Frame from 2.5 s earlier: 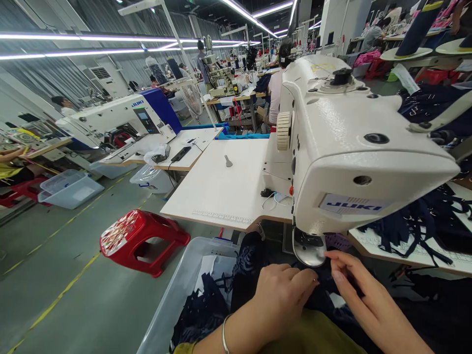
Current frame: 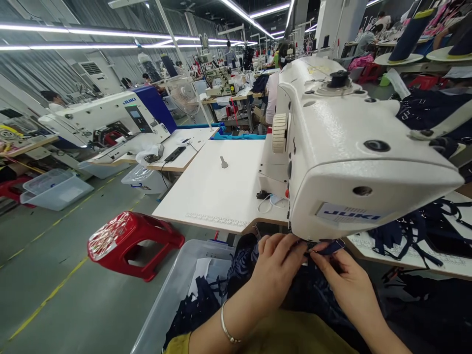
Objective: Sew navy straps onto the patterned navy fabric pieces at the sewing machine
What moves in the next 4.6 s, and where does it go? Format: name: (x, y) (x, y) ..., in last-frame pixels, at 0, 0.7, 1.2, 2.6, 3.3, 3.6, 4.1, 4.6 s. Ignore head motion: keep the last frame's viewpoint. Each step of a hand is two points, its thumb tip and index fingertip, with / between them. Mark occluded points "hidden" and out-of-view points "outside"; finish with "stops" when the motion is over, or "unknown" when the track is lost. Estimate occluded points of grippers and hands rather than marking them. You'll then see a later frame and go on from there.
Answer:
navy strap: (327, 249) (318, 248) hidden hidden (332, 243) (348, 296) (347, 305) (343, 306)
patterned navy fabric piece: (313, 285) (331, 293) (332, 289) (331, 278) (323, 289) (315, 303) (315, 308) (314, 309)
left hand: (303, 262)/(308, 249) (314, 274)/(316, 259) (316, 270)/(314, 248) (309, 260)/(310, 243) (313, 270)/(312, 257) (308, 272)/(310, 272) (302, 278)/(308, 276) (299, 279)/(307, 278)
right hand: (314, 254)/(313, 253) (316, 235)/(311, 234) (314, 227)/(315, 238) (309, 217)/(308, 199) (334, 247)/(328, 242) (342, 308)/(338, 316) (340, 309)/(334, 319) (339, 314)/(330, 325)

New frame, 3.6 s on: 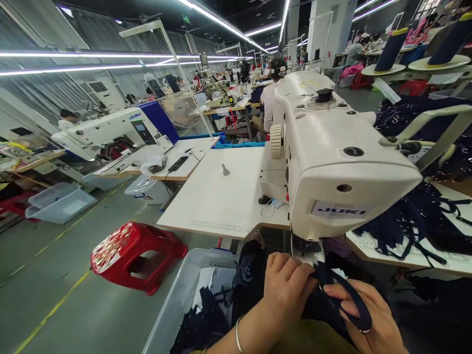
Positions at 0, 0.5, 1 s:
navy strap: (350, 292) (349, 300) (346, 302)
left hand: (311, 270)/(313, 271) (305, 276)/(311, 274) (303, 278)/(311, 276)
right hand: (345, 304)/(341, 311) (343, 305)/(338, 313) (343, 309)/(334, 321)

